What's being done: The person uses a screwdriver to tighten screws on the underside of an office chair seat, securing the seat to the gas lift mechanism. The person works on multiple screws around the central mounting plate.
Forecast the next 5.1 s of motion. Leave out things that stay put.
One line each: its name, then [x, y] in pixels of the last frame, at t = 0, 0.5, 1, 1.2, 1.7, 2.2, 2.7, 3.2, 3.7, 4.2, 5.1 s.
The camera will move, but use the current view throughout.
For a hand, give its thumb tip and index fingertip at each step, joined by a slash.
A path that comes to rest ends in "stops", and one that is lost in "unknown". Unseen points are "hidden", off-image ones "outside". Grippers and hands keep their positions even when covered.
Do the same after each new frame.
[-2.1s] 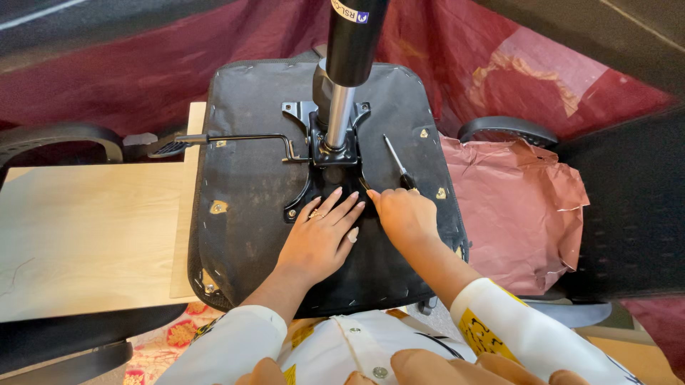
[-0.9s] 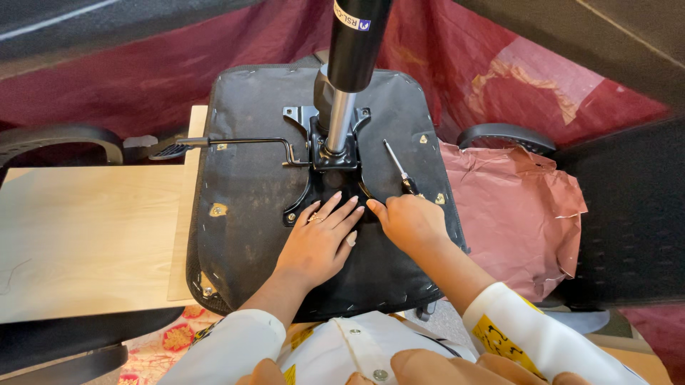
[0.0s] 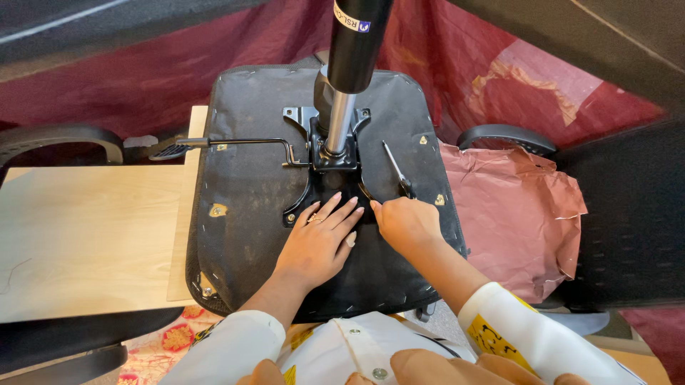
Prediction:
right hand: [375, 204]/[392, 224] [371, 210]/[388, 220] [376, 215]/[392, 209] [377, 218]/[390, 216] [374, 211]/[395, 209] [374, 206]/[394, 225] [381, 209]/[391, 226] [377, 218]/[389, 213] [377, 209]/[387, 226] [379, 219]/[388, 217] [406, 205]/[417, 181]

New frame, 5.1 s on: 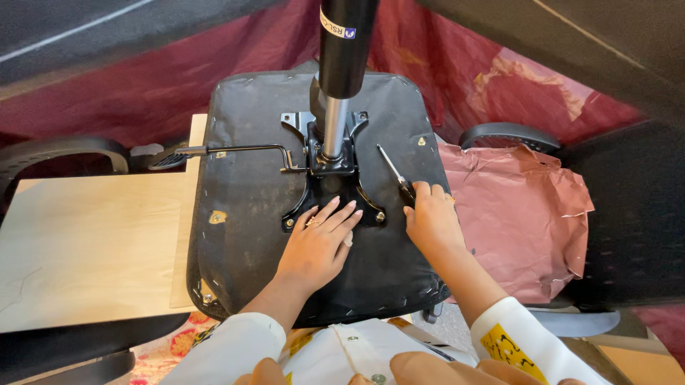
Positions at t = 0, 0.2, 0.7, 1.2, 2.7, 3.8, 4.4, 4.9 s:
black-handled screwdriver: [405, 186] [406, 187] [430, 171] [422, 193] [424, 187] [436, 197] [434, 187] [424, 181]
left hand: [347, 240]/[358, 214] [360, 227]/[361, 202] [383, 229]/[384, 205] [379, 225]/[374, 219] [377, 221]/[377, 214] [411, 204]/[428, 166] [472, 199]/[450, 172] [461, 191]/[438, 175]
right hand: [405, 208]/[415, 183] [415, 200]/[423, 184] [425, 188]/[437, 164] [412, 187]/[433, 180] [417, 176]/[442, 171] [413, 220]/[407, 206] [393, 219]/[399, 195] [388, 220]/[394, 212]

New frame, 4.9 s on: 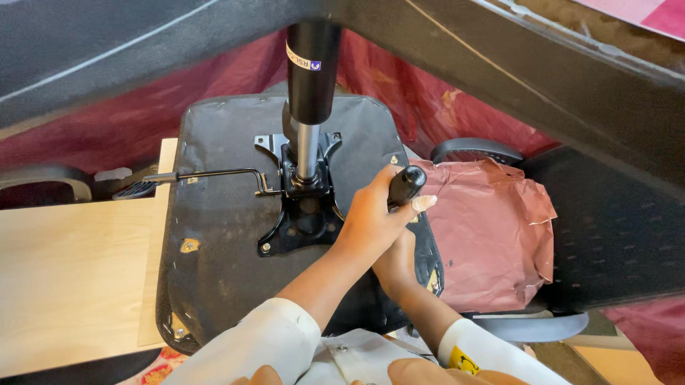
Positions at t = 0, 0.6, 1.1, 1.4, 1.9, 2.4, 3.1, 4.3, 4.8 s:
black-handled screwdriver: [399, 192] [401, 192] [401, 196] [403, 196] [400, 195] [397, 193] [406, 199] [390, 176] [384, 207]
left hand: [433, 202]/[411, 187] [439, 208]/[416, 184] [438, 205]/[413, 192] [436, 200]/[414, 183] [431, 200]/[409, 188] [425, 199]/[403, 192] [460, 200]/[421, 224] [431, 153]/[412, 159] [437, 170]/[409, 200]
right hand: [367, 232]/[373, 223] [365, 226]/[390, 195] [370, 228]/[376, 208] [367, 229]/[371, 216] [372, 231]/[374, 221] [364, 237]/[367, 216] [362, 231]/[366, 209] [369, 225]/[374, 222] [361, 228]/[368, 226]

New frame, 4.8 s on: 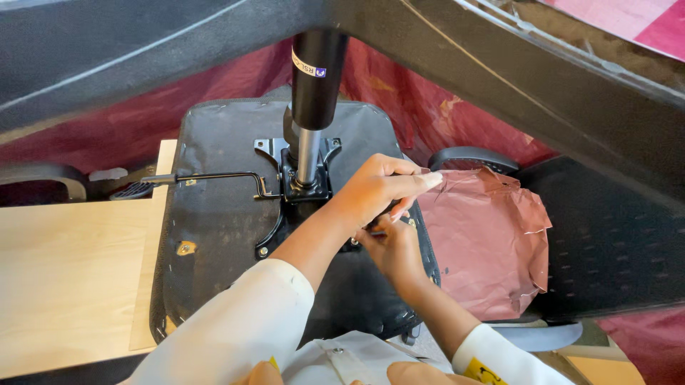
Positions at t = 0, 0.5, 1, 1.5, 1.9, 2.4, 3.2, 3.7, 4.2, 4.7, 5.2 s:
black-handled screwdriver: [383, 211] [393, 183] [395, 195] [399, 193] [400, 193] [383, 189] [398, 189] [406, 194] [406, 201] [414, 203] [398, 190]
left hand: [439, 176]/[410, 205] [434, 167]/[414, 180] [439, 189]/[417, 206] [446, 183]/[426, 199] [445, 185]/[421, 203] [432, 159]/[398, 194] [444, 166]/[413, 196] [454, 185]/[429, 196] [459, 190]/[423, 227] [464, 187]/[427, 200] [443, 169]/[414, 199]
right hand: [359, 231]/[366, 229] [369, 234]/[370, 227] [367, 229]/[368, 222] [369, 234]/[374, 224] [376, 231]/[376, 221] [363, 225]/[371, 217] [371, 228]/[380, 219] [364, 234]/[371, 216] [371, 206]/[371, 200] [354, 224]/[357, 208] [355, 212]/[360, 193]

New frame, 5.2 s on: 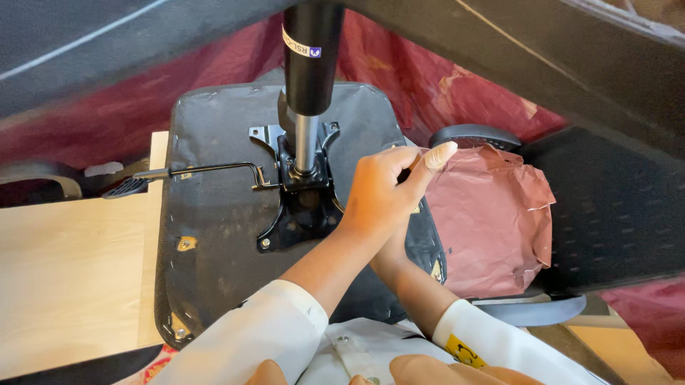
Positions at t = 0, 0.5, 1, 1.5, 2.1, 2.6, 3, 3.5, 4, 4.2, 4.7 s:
black-handled screwdriver: [400, 179] [373, 172] [369, 170] [367, 166] [405, 176] [416, 190] [416, 191] [409, 187] [399, 181] [401, 182] [397, 173]
left hand: [447, 154]/[417, 187] [413, 132]/[389, 175] [409, 133]/[390, 173] [409, 149]/[383, 161] [455, 179]/[427, 171] [468, 187]/[437, 197] [471, 192]/[436, 189] [460, 180]/[426, 189] [442, 172]/[416, 193] [445, 178]/[408, 195] [451, 154]/[418, 168]
right hand: [357, 203]/[361, 183] [360, 204]/[360, 185] [360, 203]/[361, 187] [356, 205]/[364, 182] [375, 217]/[376, 201] [375, 216]/[380, 201] [380, 224]/[384, 213] [367, 223]/[375, 216] [368, 218]/[373, 204] [375, 215]/[378, 210] [369, 216]/[376, 210]

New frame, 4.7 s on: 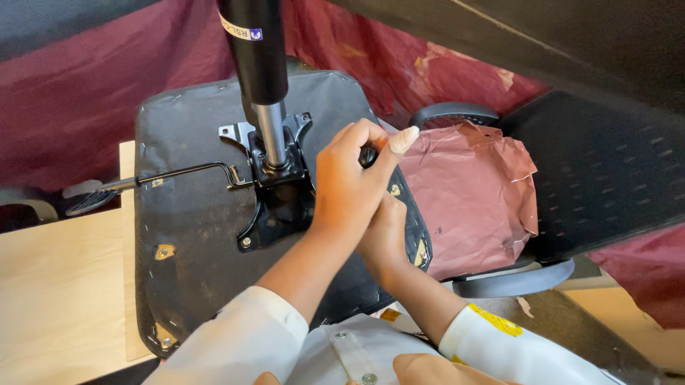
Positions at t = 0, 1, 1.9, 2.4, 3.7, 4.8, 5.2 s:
black-handled screwdriver: [366, 160] [371, 174] [374, 178] [389, 181] [374, 214] [364, 205] [375, 194]
left hand: [413, 134]/[383, 153] [420, 165]/[373, 190] [416, 160]/[392, 178] [430, 176]/[404, 192] [330, 241]/[331, 219] stops
right hand: [346, 208]/[352, 201] [346, 206]/[345, 180] [336, 213]/[339, 194] [363, 223]/[364, 193] [405, 227]/[389, 217] [385, 223]/[366, 211] [377, 179]/[387, 183]

